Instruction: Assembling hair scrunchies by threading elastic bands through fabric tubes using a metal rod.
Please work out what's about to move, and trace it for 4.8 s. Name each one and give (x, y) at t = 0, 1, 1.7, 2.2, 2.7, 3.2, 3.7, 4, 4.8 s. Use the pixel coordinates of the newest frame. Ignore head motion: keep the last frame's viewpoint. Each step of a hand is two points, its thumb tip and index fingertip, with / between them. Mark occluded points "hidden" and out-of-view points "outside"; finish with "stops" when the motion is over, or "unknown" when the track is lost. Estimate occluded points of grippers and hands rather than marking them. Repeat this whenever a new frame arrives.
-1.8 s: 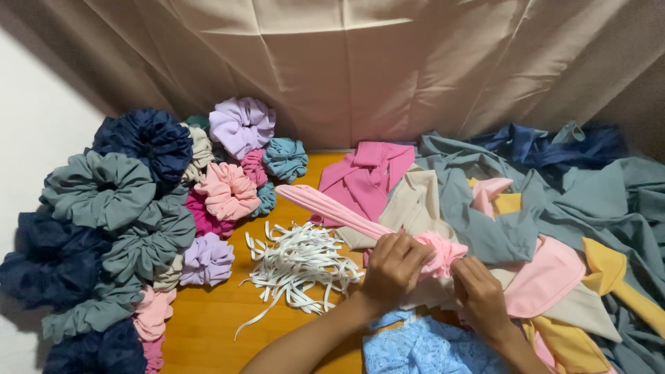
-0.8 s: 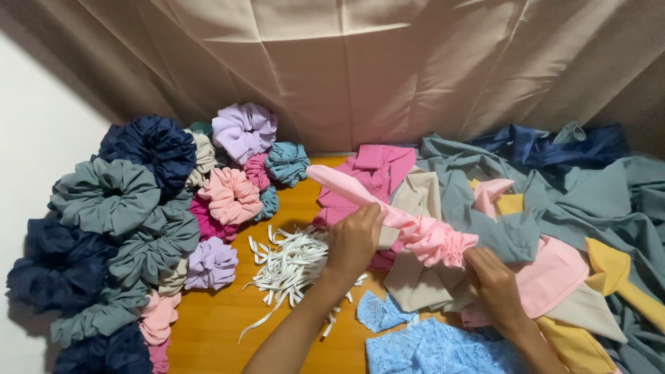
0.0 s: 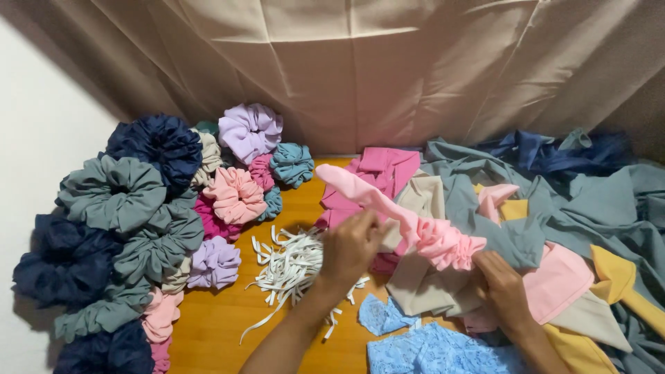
light pink fabric tube: (418, 229) (411, 233) (414, 226) (411, 227) (411, 223) (412, 234) (434, 252) (433, 249) (417, 226)
thin metal threading rod: hidden hidden hidden hidden hidden hidden (324, 207) (326, 193) (328, 175)
white elastic band: hidden hidden hidden hidden hidden hidden (337, 213) (336, 198) (322, 175)
left hand: (394, 224)/(378, 231) (371, 207)/(371, 198) (369, 211)/(368, 201) (312, 183)/(309, 180) (312, 179)/(300, 168) (344, 200)/(338, 192) (435, 257)/(429, 256) (417, 242)/(421, 229) (317, 177)/(308, 170)
right hand: (479, 276)/(473, 264) (475, 279)/(471, 277) (478, 272)/(470, 262) (481, 270)/(474, 267) (485, 274)/(476, 268) (483, 275)/(470, 265) (458, 278)/(462, 277) (476, 282)/(466, 273) (480, 271)/(473, 271)

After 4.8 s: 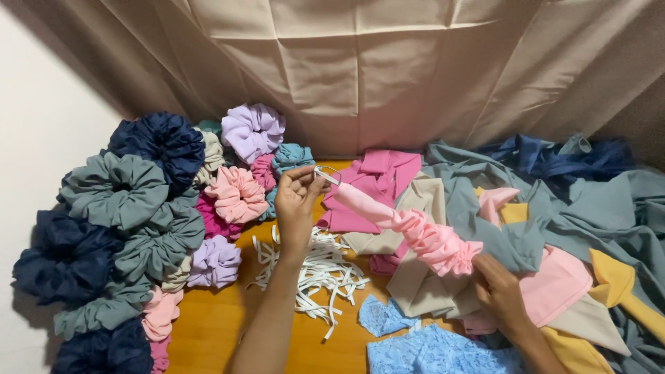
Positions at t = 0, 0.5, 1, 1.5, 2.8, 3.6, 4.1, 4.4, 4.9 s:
thin metal threading rod: (330, 177) (330, 186) (329, 187) (321, 189) (330, 177) (331, 173) (328, 174) (343, 168) hidden
white elastic band: (325, 176) (327, 184) (330, 188) (326, 193) (337, 185) (343, 182) (339, 187) (354, 184) hidden
left hand: (321, 178)/(312, 171) (310, 176)/(311, 180) (304, 173)/(305, 178) (280, 170)/(281, 174) (333, 182)/(332, 182) (348, 193)/(337, 190) (339, 193)/(337, 192) (349, 194)/(351, 186) (318, 186)/(321, 182)
right hand: (481, 274)/(474, 274) (493, 278)/(492, 278) (481, 276)/(490, 278) (488, 278)/(484, 275) (478, 275)/(473, 260) (473, 275)/(469, 260) (473, 277)/(465, 261) (480, 273)/(473, 256) (479, 280)/(470, 262)

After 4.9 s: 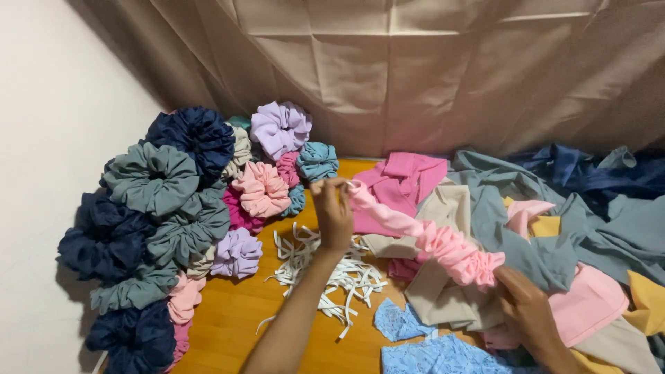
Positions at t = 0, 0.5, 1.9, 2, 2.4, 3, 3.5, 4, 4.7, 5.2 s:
light pink fabric tube: (434, 239) (420, 240) (427, 239) (426, 240) (427, 230) (430, 244) (419, 238) (411, 260) (404, 231) (394, 218)
left hand: (342, 186)/(344, 182) (291, 174)/(293, 168) (392, 232)/(397, 238) (387, 228)/(390, 233) (375, 222)/(373, 228) (412, 246)/(413, 249) (379, 237)/(377, 234) (370, 276)/(372, 281) (384, 249)/(380, 241) (328, 217)/(326, 218)
right hand: (501, 294)/(493, 275) (512, 297)/(495, 283) (474, 252)/(480, 259) (476, 254)/(479, 257) (488, 248)/(493, 258) (461, 259)/(463, 261) (466, 249)/(451, 246) (452, 257)/(442, 274) (440, 237)/(436, 242) (471, 235)/(465, 233)

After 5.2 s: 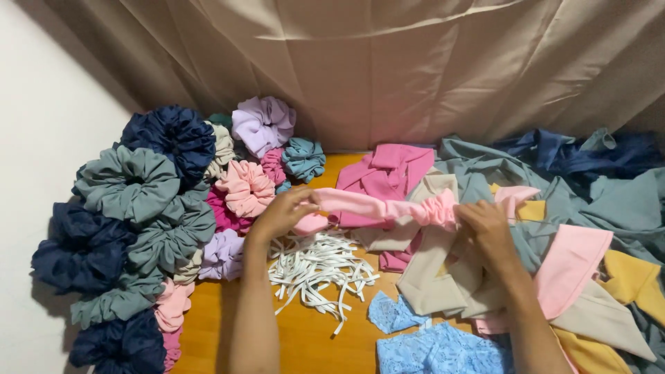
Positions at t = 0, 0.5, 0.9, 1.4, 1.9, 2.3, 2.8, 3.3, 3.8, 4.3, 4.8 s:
light pink fabric tube: (384, 209) (398, 238) (386, 216) (399, 244) (385, 216) (399, 234) (369, 219) (414, 252) (395, 241) (388, 220) (375, 239)
thin metal threading rod: hidden hidden hidden hidden (555, 250) (539, 232) (525, 228) (533, 235) (528, 247) (529, 241) (522, 239)
white elastic band: hidden hidden hidden hidden hidden hidden (421, 218) (432, 225) (418, 220) (403, 215) (389, 209)
left hand: (318, 212)/(316, 212) (394, 240)/(391, 240) (344, 212)/(344, 214) (395, 245)/(393, 240) (356, 212)/(355, 212) (380, 234)/(380, 237) (356, 220)/(354, 218) (404, 250)/(404, 251) (393, 238)/(395, 241) (372, 227)/(372, 224) (380, 217)/(383, 218)
right hand: (461, 221)/(455, 219) (428, 229)/(422, 235) (467, 221)/(458, 221) (428, 227)/(426, 236) (458, 221)/(457, 231) (449, 224)/(445, 228) (460, 225)/(454, 226) (445, 232)/(441, 232) (423, 225)/(417, 219) (430, 224)/(425, 221) (394, 211)/(387, 210)

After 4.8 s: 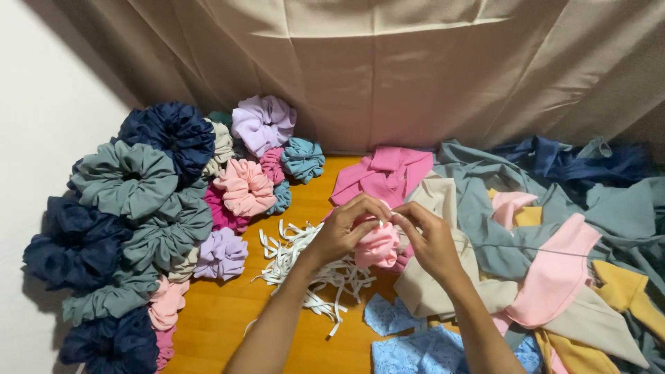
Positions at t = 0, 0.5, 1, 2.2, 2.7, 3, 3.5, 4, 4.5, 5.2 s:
light pink fabric tube: (377, 244) (390, 258) (391, 261) (390, 260) (391, 260) (396, 260) (391, 260) (400, 260) (399, 259) (398, 253)
white elastic band: (392, 215) (393, 229) (395, 232) (394, 217) (394, 219) (395, 220) (411, 221) (428, 222) (411, 224) (408, 224)
left hand: (383, 222)/(386, 223) (391, 227)/(395, 227) (393, 232)/(398, 231) (390, 225)/(389, 223) (389, 226)/(390, 226) (391, 236)/(386, 218) (403, 245)/(394, 221) (415, 242)/(404, 234) (406, 231)/(405, 232) (407, 236)/(399, 236)
right hand: (397, 216)/(390, 216) (407, 222)/(400, 216) (402, 227)/(398, 222) (393, 230)/(402, 203) (392, 226)/(395, 218) (393, 223)/(393, 218) (399, 222)/(397, 220) (454, 201)/(455, 199) (416, 214)/(418, 212) (414, 214)/(416, 213)

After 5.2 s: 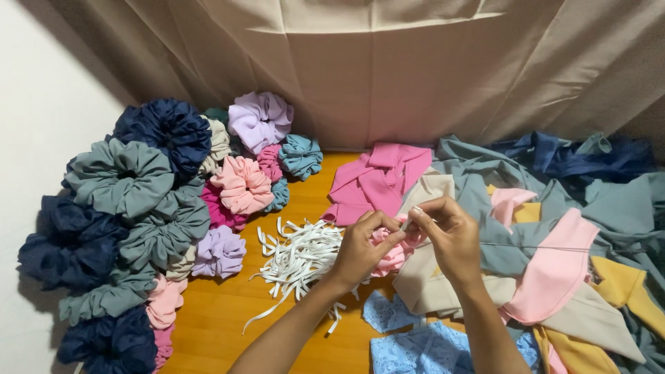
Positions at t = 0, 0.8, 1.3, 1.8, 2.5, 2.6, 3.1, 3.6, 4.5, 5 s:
light pink fabric tube: (396, 251) (395, 251) (393, 251) (396, 250) (398, 247) (398, 248) (390, 261) (403, 287) (402, 288) (384, 280)
white elastic band: (406, 222) (404, 223) (404, 220) (403, 217) (403, 211) (403, 211) (417, 221) (433, 232) (435, 237) (414, 228)
left hand: (405, 235)/(397, 234) (403, 231)/(401, 231) (406, 232)/(401, 230) (403, 229)/(397, 231) (399, 231)/(395, 231) (398, 232)/(394, 231) (404, 234)/(394, 219) (418, 254)/(421, 269) (420, 257)/(419, 267) (405, 241)/(411, 246)
right hand: (412, 213)/(414, 211) (412, 215)/(413, 206) (414, 212)/(422, 201) (414, 211)/(412, 206) (401, 216)/(413, 202) (401, 216)/(413, 201) (399, 221)/(400, 205) (454, 208)/(468, 204) (469, 208)/(473, 203) (430, 223)/(424, 207)

